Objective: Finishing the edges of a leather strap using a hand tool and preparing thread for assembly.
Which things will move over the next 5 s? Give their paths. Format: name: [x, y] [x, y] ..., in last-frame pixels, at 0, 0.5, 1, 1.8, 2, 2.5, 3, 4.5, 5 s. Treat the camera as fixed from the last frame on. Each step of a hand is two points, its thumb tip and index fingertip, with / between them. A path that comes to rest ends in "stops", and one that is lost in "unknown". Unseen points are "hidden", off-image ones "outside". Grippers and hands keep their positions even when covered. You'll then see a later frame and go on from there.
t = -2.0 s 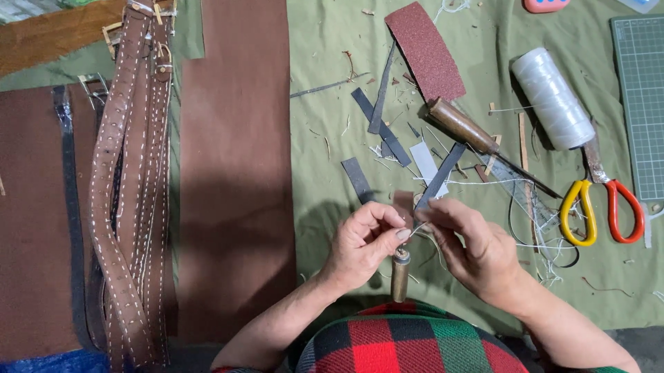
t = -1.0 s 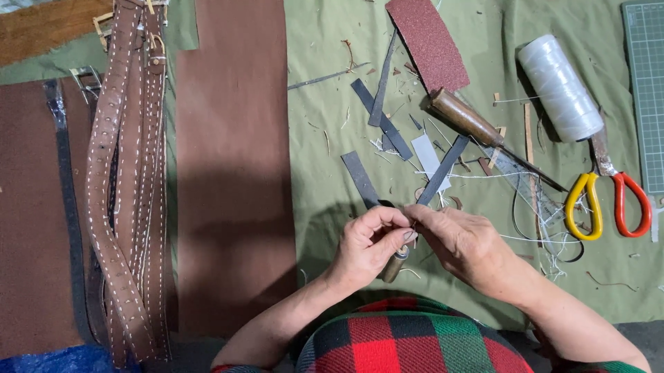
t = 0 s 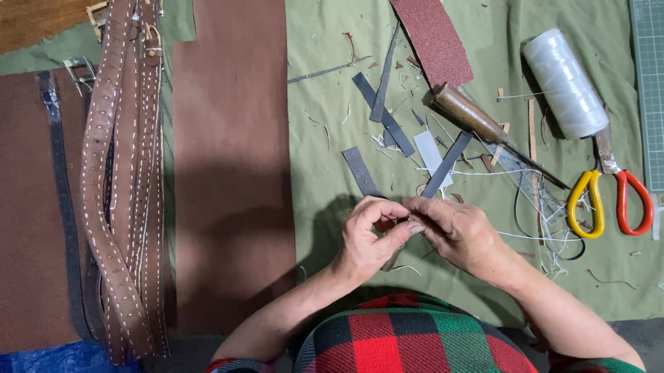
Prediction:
stitching awl with pale wooden handle: [391, 259] [392, 251] [397, 254] [399, 258] [399, 260] [401, 238] [420, 237] [429, 217] [429, 218]
short brown leather strip: [394, 222] [402, 230] [407, 232] [411, 245] [412, 247] [404, 192] [410, 185] [380, 192] [386, 193]
length of white thread: [413, 220] [408, 217] [411, 218] [399, 224] [393, 225] [408, 212] [406, 203] [389, 213] [330, 184]
left hand: [417, 223]/[405, 212] [402, 213]/[403, 215] [404, 216]/[402, 225] [415, 235]/[409, 240] [412, 236]/[409, 236] [389, 213]/[396, 212] [381, 194]/[383, 200] [362, 221]/[369, 223] [244, 191]/[252, 184]
right hand: [406, 221]/[399, 206] [406, 218]/[399, 207] [411, 216]/[399, 212] [399, 221]/[389, 227] [385, 227]/[392, 233] [413, 166]/[405, 155] [441, 209]/[452, 207] [419, 224]/[427, 201] [420, 229]/[427, 206]

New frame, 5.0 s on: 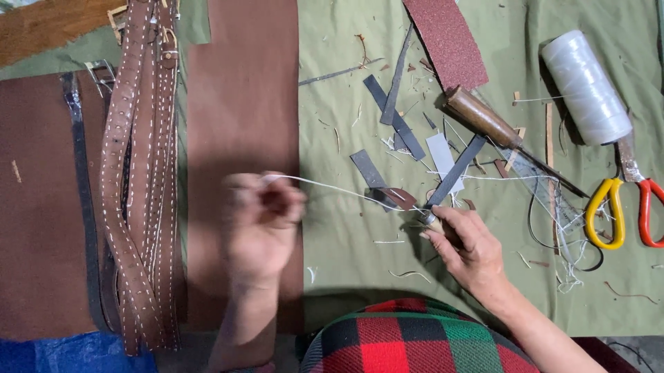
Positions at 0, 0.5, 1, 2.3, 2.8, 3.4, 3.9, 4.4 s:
stitching awl with pale wooden handle: [436, 223] [430, 221] [438, 231] [432, 241] stops
short brown leather strip: [392, 196] [385, 192] [398, 203] [393, 216] [387, 219] [387, 227] [389, 220] [396, 220]
length of white thread: [334, 188] [272, 184] [382, 206] [384, 210] [382, 211] [383, 218] [384, 216] [387, 211]
left hand: [249, 193]/[257, 187] [156, 147]/[175, 146] [369, 224]/[371, 216] [389, 220]/[395, 199] [383, 239]/[392, 186] [385, 230]/[398, 212] [392, 223]/[392, 209] [386, 212]/[389, 206]
right hand: [426, 233]/[434, 210] [422, 234]/[429, 207] [424, 239]/[432, 214] [422, 255]/[428, 224] stops

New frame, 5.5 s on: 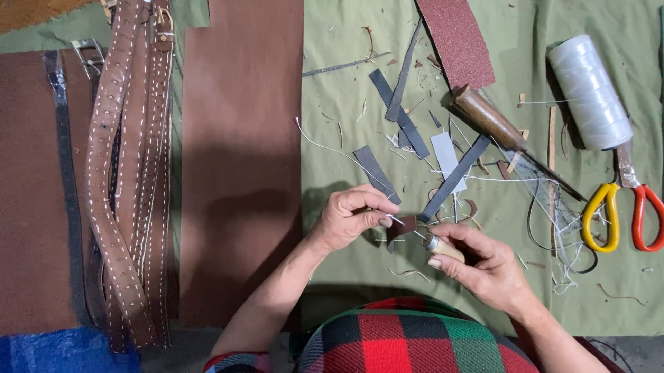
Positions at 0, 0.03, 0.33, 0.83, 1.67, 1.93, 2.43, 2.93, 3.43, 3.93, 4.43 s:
left hand: [390, 222]/[394, 209] [390, 223]/[394, 209] [378, 226]/[396, 210] [361, 210]/[403, 201] [374, 217]/[407, 204] [382, 217]/[401, 205] [387, 218]/[394, 206] [388, 217]/[392, 205] [381, 212]/[386, 208] [381, 229]/[390, 230] [389, 231]/[397, 227]
right hand: [434, 263]/[431, 232] [435, 263]/[432, 232] [434, 261]/[433, 229] [424, 259]/[425, 230] [425, 256]/[427, 227] [426, 256]/[428, 227] [425, 256]/[427, 227] [426, 258]/[427, 228] [427, 258]/[430, 229] [432, 264]/[432, 232] [450, 264]/[438, 235]

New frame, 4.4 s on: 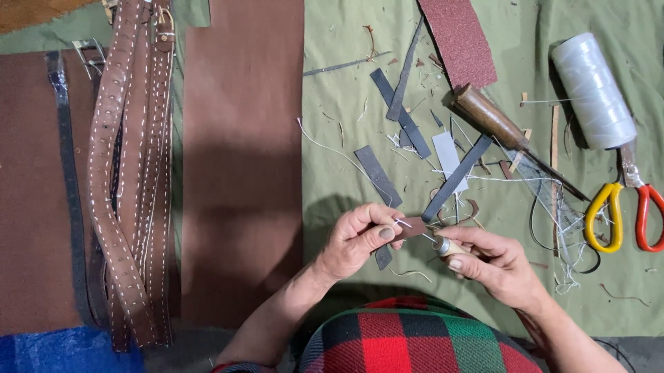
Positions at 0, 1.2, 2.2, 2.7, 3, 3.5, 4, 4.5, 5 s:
stitching awl with pale wooden handle: [449, 249] [457, 248] [457, 263] [448, 254] [441, 251] [442, 262] [483, 212] [491, 228] [491, 228]
short brown leather strip: [403, 230] [397, 232] [378, 262] [400, 234] [406, 234] [332, 208] [347, 225] [371, 233] [395, 219]
length of white thread: [402, 222] [394, 232] [382, 256] [388, 221] [404, 227] [361, 186] [364, 200] [391, 205] [405, 210]
left hand: [390, 232]/[398, 227] [390, 234]/[406, 200] [389, 235]/[402, 236] [411, 255]/[400, 215] [403, 224]/[393, 212] [336, 185]/[330, 181] [355, 193]/[361, 192] [374, 192]/[379, 192] [386, 197]/[393, 198]
right hand: [452, 265]/[439, 236] [454, 265]/[456, 235] [457, 281]/[454, 242] [444, 269]/[441, 238] [439, 265]/[442, 231] [450, 267]/[430, 259] [469, 223]/[484, 203] [405, 255]/[396, 246] [402, 240]/[400, 234]

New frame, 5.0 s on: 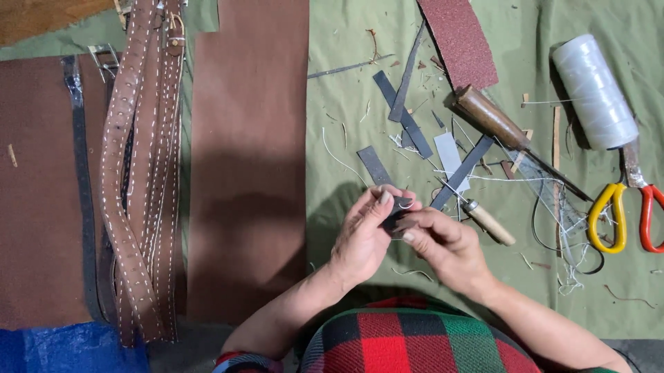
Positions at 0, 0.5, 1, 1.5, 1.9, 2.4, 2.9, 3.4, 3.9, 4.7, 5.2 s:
short brown leather strip: [395, 213] [398, 219] [399, 217] [406, 213] [408, 215] [410, 209] [405, 210] [392, 209] [401, 214] [411, 120] [411, 100]
length of white thread: [405, 205] [402, 203] [400, 204] [402, 207] [404, 207] [397, 195] [402, 205] [398, 206] [404, 207] [419, 113] [419, 92]
left hand: [386, 191]/[394, 193] [385, 198]/[392, 194] [384, 200]/[390, 197] [395, 213]/[395, 204] [396, 218]/[404, 213] [349, 200]/[351, 199] [400, 220]/[402, 212] [391, 216]/[390, 210] [395, 217]/[391, 214] [403, 112]/[407, 108] [399, 98]/[403, 93]
right hand: [402, 234]/[400, 228] [416, 216]/[407, 225] [421, 214]/[415, 218] [420, 223]/[416, 221] [418, 221]/[414, 218] [424, 212]/[422, 215] [416, 221]/[412, 220] [428, 218]/[428, 208] [417, 225]/[410, 204] [425, 120]/[427, 110] [425, 79]/[427, 73]

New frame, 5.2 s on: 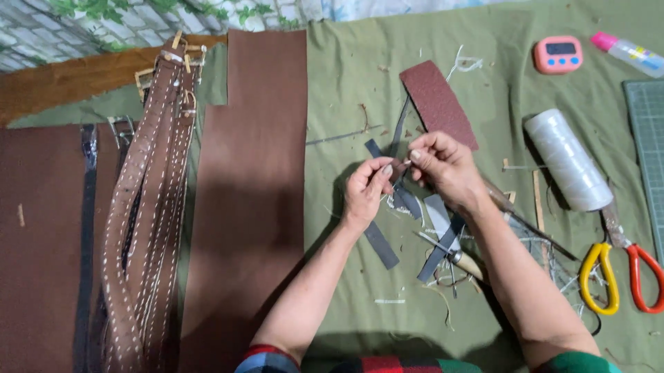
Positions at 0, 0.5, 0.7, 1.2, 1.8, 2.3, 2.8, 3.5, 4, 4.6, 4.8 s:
short brown leather strip: [398, 169] [395, 169] [395, 166] [409, 174] [408, 169] [410, 166] [419, 176] [418, 188] [421, 190] [420, 187] [425, 185]
length of white thread: [406, 163] [400, 167] [402, 168] [414, 161] [414, 163] [415, 165] [408, 190] [409, 176] [411, 179] [423, 167] [429, 170]
left hand: [388, 167]/[391, 162] [387, 165]/[390, 158] [385, 162]/[389, 156] [405, 166]/[409, 155] [412, 183]/[417, 153] [399, 162]/[401, 148] [402, 173]/[416, 159] [398, 171]/[402, 163] [388, 164]/[392, 158] [404, 172]/[409, 160] [406, 182]/[426, 174]
right hand: [410, 153]/[412, 147] [404, 168]/[403, 161] [418, 154]/[410, 154] [424, 165]/[416, 159] [422, 172]/[411, 175] [429, 172]/[420, 178] [432, 178]/[422, 177] [431, 193]/[423, 191] [432, 209]/[426, 202] [431, 190]/[429, 196] [435, 184]/[433, 193]

